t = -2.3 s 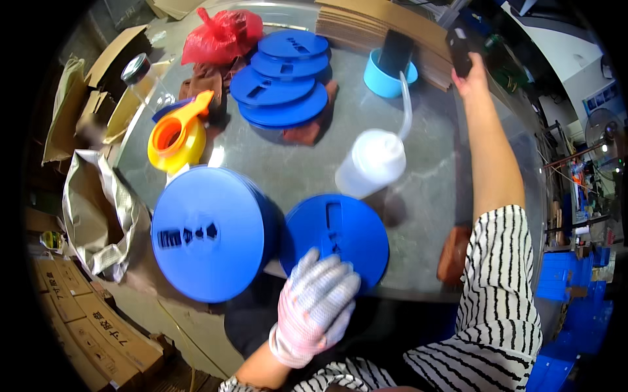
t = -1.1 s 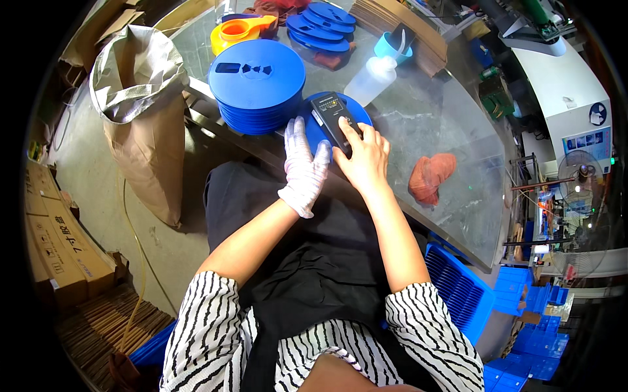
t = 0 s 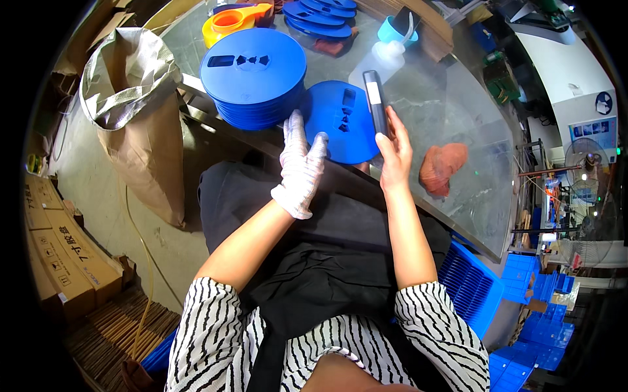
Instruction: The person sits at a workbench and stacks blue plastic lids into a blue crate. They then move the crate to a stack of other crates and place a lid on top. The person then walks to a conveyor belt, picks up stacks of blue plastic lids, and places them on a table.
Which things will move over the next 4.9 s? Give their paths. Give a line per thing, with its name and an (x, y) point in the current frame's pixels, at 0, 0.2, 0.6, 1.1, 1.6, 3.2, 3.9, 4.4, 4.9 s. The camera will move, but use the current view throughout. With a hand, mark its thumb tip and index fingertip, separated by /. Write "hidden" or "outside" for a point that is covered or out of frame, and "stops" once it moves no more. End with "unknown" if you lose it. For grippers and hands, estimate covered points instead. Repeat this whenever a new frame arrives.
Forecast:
black handheld meter: (376, 104) (383, 138) (362, 121) (349, 108) (357, 104) (342, 111) (385, 98) (443, 56) (438, 23)
blue plastic lid: (341, 122) (331, 144) (310, 215) (311, 217) (307, 171) (298, 197) (315, 146) (341, 123) (335, 135)
left hand: (324, 137)/(297, 113) (304, 154)/(282, 127) (273, 212)/(281, 194) (270, 210)/(283, 193) (260, 169)/(276, 154) (254, 202)/(254, 176) (274, 157)/(275, 134) (302, 139)/(279, 127) (313, 150)/(276, 129)
right hand: (377, 135)/(389, 110) (381, 178)/(391, 142) (363, 155)/(388, 123) (344, 136)/(356, 111) (359, 127)/(371, 106) (336, 140)/(350, 113) (395, 115)/(398, 104) (443, 60)/(443, 70) (435, 28)/(450, 36)

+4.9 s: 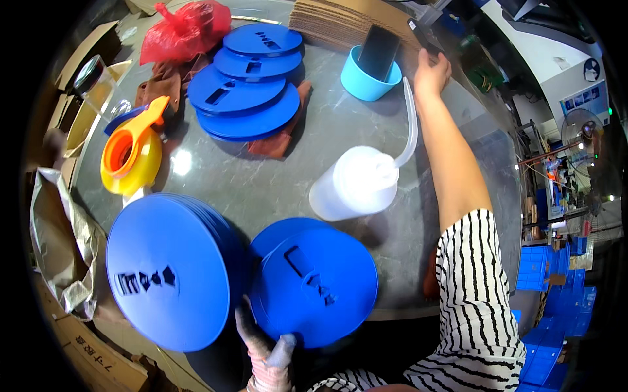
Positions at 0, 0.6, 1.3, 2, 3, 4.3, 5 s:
blue plastic lid: (314, 286) (312, 285) (201, 358) (167, 249) (216, 272) stops
small stack of blue plastic lids: (290, 235) (301, 253) (226, 278) (196, 219) hidden hidden hidden
tall stack of blue plastic lids: (175, 271) (175, 271) (175, 271) (183, 270) (231, 259) stops
left hand: (291, 338)/(241, 297) (291, 324)/(251, 289) outside/(152, 352) (100, 268)/(127, 228) (101, 202)/(117, 171) (88, 227)/(105, 193) (95, 223)/(112, 189)
right hand: (422, 48)/(441, 54) (374, 248)/(361, 226) (356, 239)/(283, 210) (257, 222)/(236, 190) (326, 231)/(313, 112) (235, 81)/(230, 56) (218, 115)/(218, 69)

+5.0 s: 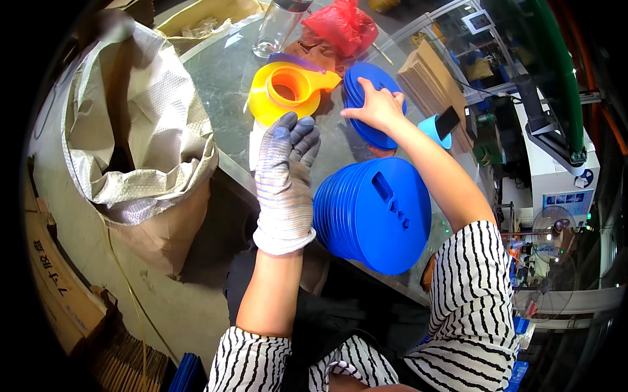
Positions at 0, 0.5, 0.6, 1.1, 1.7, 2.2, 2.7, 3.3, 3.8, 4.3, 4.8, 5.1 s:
loose pile of blue plastic lids: (374, 105) (402, 97) (416, 103) (415, 199) (416, 204) (420, 201) (406, 183) (403, 163) (405, 136) (405, 136) (371, 116) (364, 113)
left hand: (274, 132)/(290, 115) (272, 130)/(286, 114) (271, 131)/(285, 113) (358, 171)/(360, 141) (376, 177)/(372, 146) (374, 162)/(383, 145) (357, 147)/(358, 123) (378, 156)/(379, 141) (365, 159)/(367, 145) (371, 154)/(375, 148) (304, 128)/(328, 116) (298, 126)/(316, 112)
right hand: (351, 113)/(363, 81) (415, 99)/(410, 73) (445, 102)/(436, 76) (437, 242)/(436, 226) (420, 264)/(438, 222) (468, 222)/(452, 201) (495, 230)/(476, 182) (433, 171)/(419, 160) (459, 236)/(449, 200) (455, 187)/(442, 173) (351, 123)/(347, 102) (346, 126)/(346, 98)

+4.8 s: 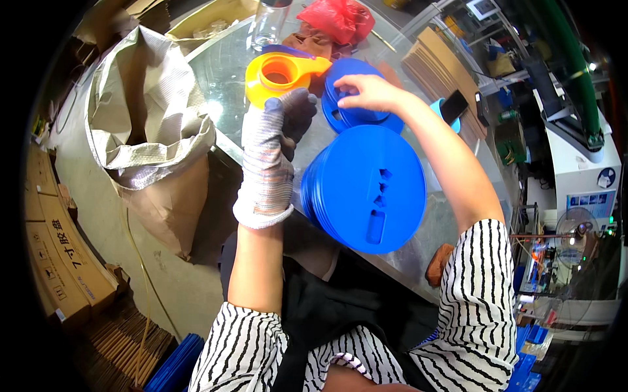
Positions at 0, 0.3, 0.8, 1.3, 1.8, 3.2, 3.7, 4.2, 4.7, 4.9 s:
tall stack of blue plastic lids: (364, 189) (364, 189) (364, 189) (364, 189) (364, 189) (367, 186) (379, 183) stops
loose pile of blue plastic lids: (359, 96) (355, 95) (353, 97) (354, 95) (379, 80) (379, 177) hidden hidden hidden hidden
left hand: (268, 100)/(299, 91) (258, 97)/(285, 88) (252, 98)/(284, 88) (241, 101)/(276, 88) (264, 94)/(289, 85) (306, 123)/(345, 100) (237, 106)/(294, 80) (222, 100)/(269, 71) stops
right hand: (340, 104)/(337, 85) (339, 109)/(337, 83) (352, 117)/(335, 83) (347, 129)/(323, 96) (407, 95)/(380, 56) (411, 270)/(423, 205) (498, 170)/(496, 161) (441, 104)/(468, 109) stops

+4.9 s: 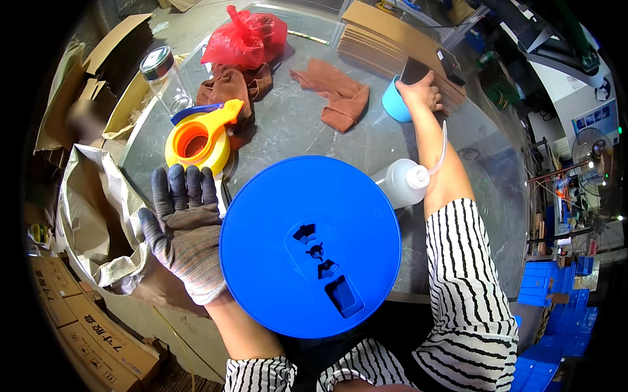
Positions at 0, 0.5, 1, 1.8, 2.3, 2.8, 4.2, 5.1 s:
tall stack of blue plastic lids: (310, 246) (310, 246) (310, 246) (311, 249) (313, 250) (313, 250) (313, 250) (308, 233)
left hand: (141, 214)/(160, 169) (143, 211)/(165, 165) (182, 225)/(223, 162) (187, 234)/(243, 174) (161, 225)/(209, 162) (153, 225)/(192, 166) (189, 226)/(224, 170) (228, 204)/(272, 180)
right hand: (397, 83)/(432, 72) (420, 91)/(451, 95) (439, 213)/(449, 198) (404, 297)/(394, 213) (458, 121)/(468, 115) (402, 88)/(431, 90) (459, 163)/(459, 151) (377, 232)/(353, 202)

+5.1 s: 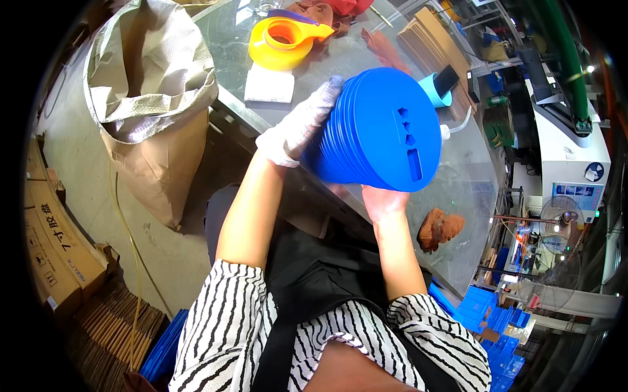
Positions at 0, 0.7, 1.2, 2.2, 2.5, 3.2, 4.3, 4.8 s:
tall stack of blue plastic lids: (373, 130) (371, 102) (382, 102) (387, 123) (387, 123) (387, 123) (387, 123) hidden
left hand: (334, 79)/(357, 86) (316, 55)/(332, 56) (348, 65)/(347, 40) (291, 159)/(286, 131) (314, 239)/(329, 233) (290, 234)/(290, 217) (353, 261)/(344, 249) (420, 265)/(409, 254)
right hand: (411, 156)/(392, 134) (416, 138)/(397, 117) (454, 146)/(435, 109) (396, 296)/(408, 285) (387, 299)/(399, 289) (392, 289)/(393, 280) (336, 373)/(332, 368) outside/(251, 391)

